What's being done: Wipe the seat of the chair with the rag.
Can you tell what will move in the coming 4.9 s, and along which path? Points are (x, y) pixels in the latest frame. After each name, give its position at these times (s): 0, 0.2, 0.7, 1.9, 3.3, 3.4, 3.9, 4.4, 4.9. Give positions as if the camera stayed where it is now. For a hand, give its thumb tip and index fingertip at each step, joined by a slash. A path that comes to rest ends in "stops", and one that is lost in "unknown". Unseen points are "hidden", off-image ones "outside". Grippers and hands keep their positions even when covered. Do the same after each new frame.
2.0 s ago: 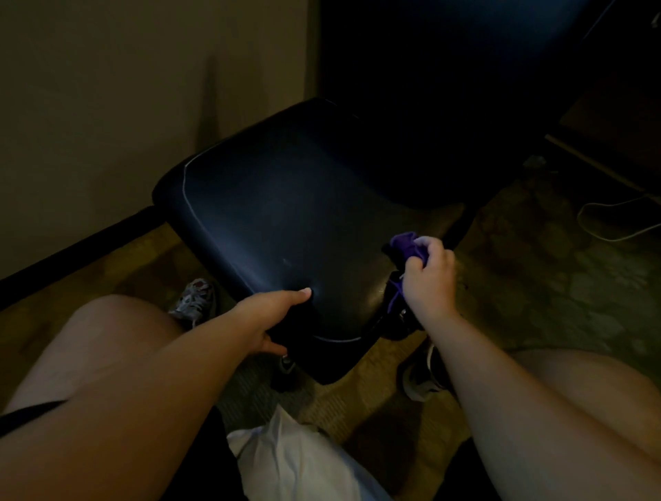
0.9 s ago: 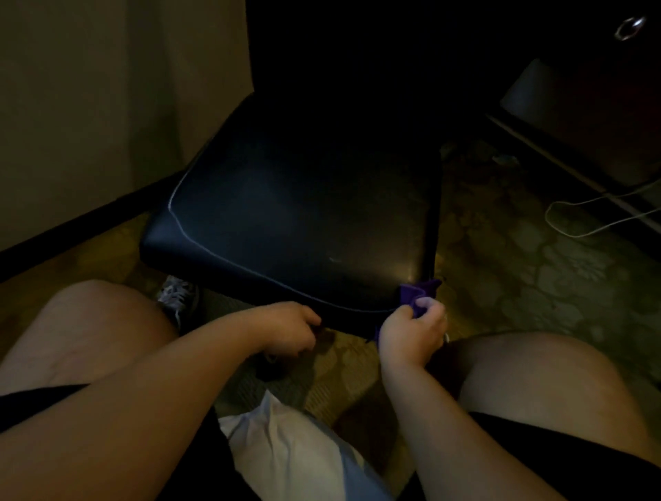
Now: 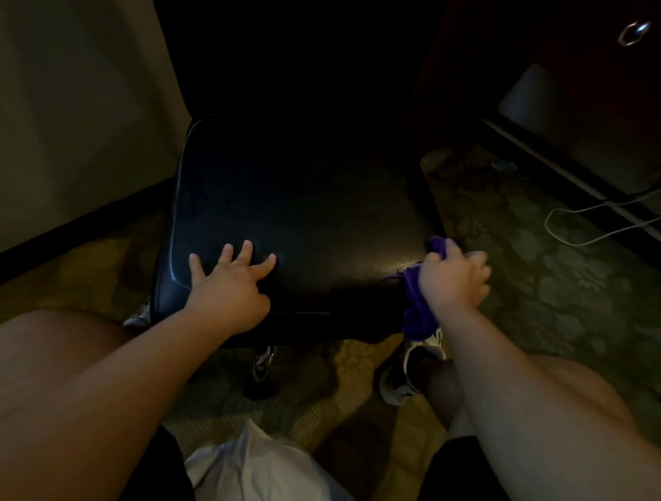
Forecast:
black swivel office chair: (299, 181) (299, 178) (306, 182) (293, 187) (259, 196) (255, 196) (246, 197) (247, 199) (236, 202)
purple rag: (417, 289) (410, 274) (341, 281) (374, 277) (325, 285) (334, 278) (391, 286) (319, 275) (370, 303)
left hand: (264, 293)/(273, 246) (268, 297)/(274, 248) (258, 289)/(268, 245) (201, 259)/(173, 266) (287, 282)/(296, 328) (286, 285)/(291, 327) (157, 251)/(151, 262) (150, 262)/(104, 251) (153, 270)/(104, 258)
right hand: (435, 252)/(452, 238) (412, 255)/(430, 236) (339, 296)/(340, 260) (363, 292)/(377, 265) (301, 316)/(318, 283) (316, 310)/(330, 281) (390, 283)/(408, 271) (284, 290)/(291, 254) (387, 280)/(405, 267)

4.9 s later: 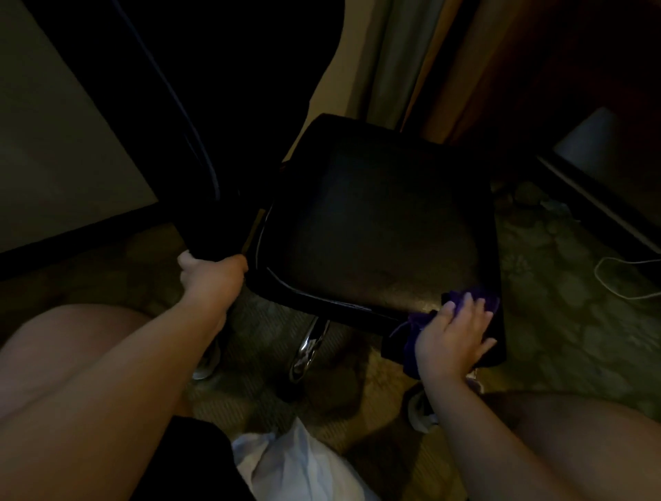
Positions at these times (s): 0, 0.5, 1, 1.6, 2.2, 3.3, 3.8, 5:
black swivel office chair: (320, 212) (320, 209) (314, 215) (313, 213) (308, 196) (321, 183) (327, 171) (323, 196)
purple rag: (429, 325) (313, 277) (366, 276) (374, 267) (309, 246) (324, 227) (326, 246) (321, 242)
left hand: (244, 263)/(200, 246) (227, 268)/(188, 243) (233, 258)/(196, 236) (232, 262)/(194, 236) (229, 244)/(191, 222) (230, 231)/(191, 216) (227, 234)/(193, 213) (228, 252)/(191, 231)
right hand: (451, 306)/(468, 296) (246, 280)/(242, 232) (351, 298)/(359, 269) (339, 277)/(359, 255) (239, 262)/(220, 243) (248, 235)/(245, 209) (283, 200)/(274, 190) (254, 269)/(235, 258)

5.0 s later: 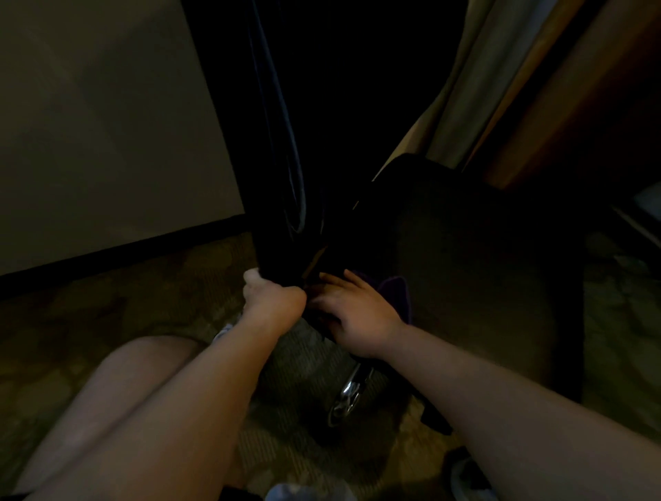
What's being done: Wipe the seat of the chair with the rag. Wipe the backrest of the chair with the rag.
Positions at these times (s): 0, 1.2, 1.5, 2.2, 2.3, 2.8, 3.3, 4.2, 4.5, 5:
black swivel office chair: (398, 248) (409, 274) (409, 277) (489, 444) hidden hidden hidden hidden hidden hidden
purple rag: (390, 296) (529, 419) (467, 444) hidden hidden (421, 314) hidden hidden (438, 315) (319, 489)
left hand: (296, 296)/(260, 269) (270, 313)/(252, 239) (284, 323)/(272, 229) unknown
right hand: (319, 316)/(300, 302) (560, 421)/(565, 394) (523, 413)/(553, 400) unknown

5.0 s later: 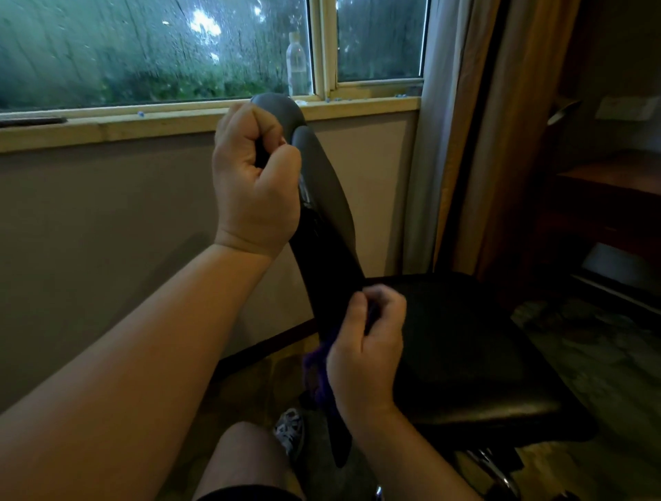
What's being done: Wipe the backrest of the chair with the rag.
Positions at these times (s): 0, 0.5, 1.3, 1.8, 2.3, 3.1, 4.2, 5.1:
black swivel office chair: (336, 294) (344, 303) (335, 360) (345, 313) (330, 381) (330, 378) (344, 318) (334, 297)
purple rag: (324, 364) (353, 357) (309, 297) (367, 386) (357, 350) (336, 270) (360, 383) (334, 350)
right hand: (358, 297)/(357, 294) (347, 337)/(349, 335) (325, 205)/(340, 214) (405, 332)/(389, 342) (349, 211)/(330, 240) (325, 251)/(325, 233) (356, 373)/(352, 359) (335, 327)/(337, 312)

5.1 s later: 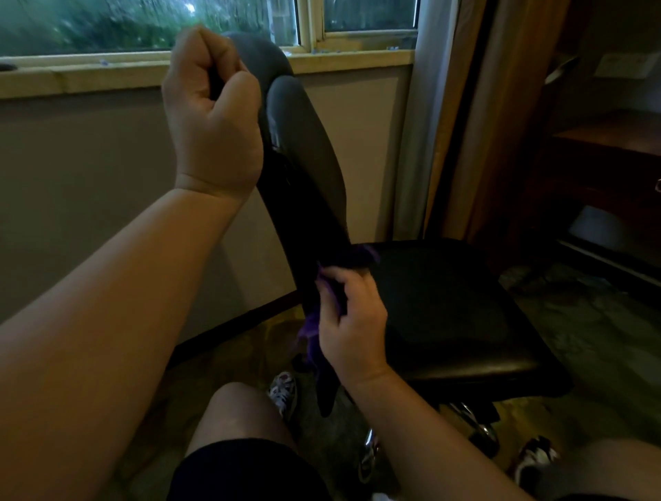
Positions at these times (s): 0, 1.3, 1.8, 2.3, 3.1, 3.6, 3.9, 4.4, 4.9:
black swivel office chair: (320, 253) (334, 277) (334, 287) (312, 263) (332, 284) (299, 260) (301, 259) (327, 279) (303, 336)
purple rag: (322, 310) (356, 301) (337, 399) (336, 281) (357, 356) (335, 253) (337, 263) (340, 356) (318, 166)
left hand: (245, 91)/(237, 72) (251, 86)/(242, 69) (248, 93)/(241, 69) (251, 86)/(246, 87) (250, 94)/(241, 77) (250, 92)/(241, 75) (246, 93)/(240, 77) stops
right hand: (323, 287)/(324, 271) (380, 247)/(377, 242) (367, 350)/(364, 341) (370, 223)/(375, 211) (350, 355)/(362, 337) (329, 240)/(355, 235) (330, 257)/(351, 245) (356, 335)/(372, 339) (286, 154)/(321, 150)

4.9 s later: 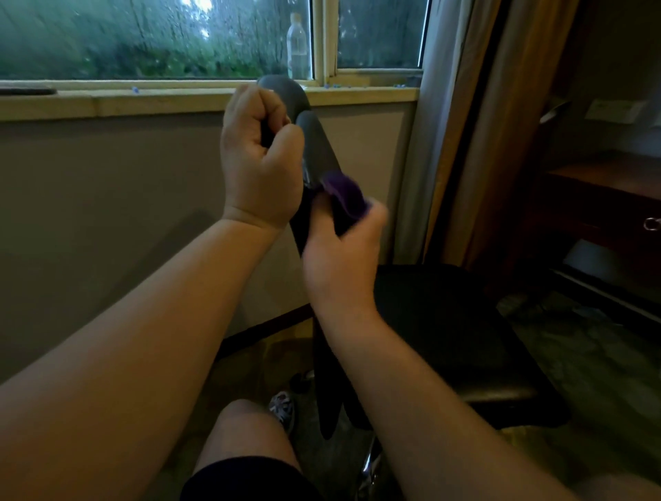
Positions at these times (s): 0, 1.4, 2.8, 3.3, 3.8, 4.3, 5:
black swivel office chair: (325, 356) (336, 299) (349, 258) (347, 285) (347, 304) (332, 272) (312, 244)
purple rag: (343, 201) (358, 284) (345, 299) (361, 335) (335, 159) (300, 123) (286, 113)
left hand: (287, 138)/(282, 129) (287, 136)/(285, 122) (283, 136)/(282, 127) (286, 137)/(283, 130) (289, 66)/(277, 66) (267, 90)/(265, 99) (256, 96)/(263, 90)
right hand: (316, 191)/(345, 187) (366, 267)/(362, 273) (331, 292)/(346, 281) (370, 303)/(385, 301) (322, 164)/(329, 129) (289, 148)/(283, 120) (283, 130)/(274, 123)

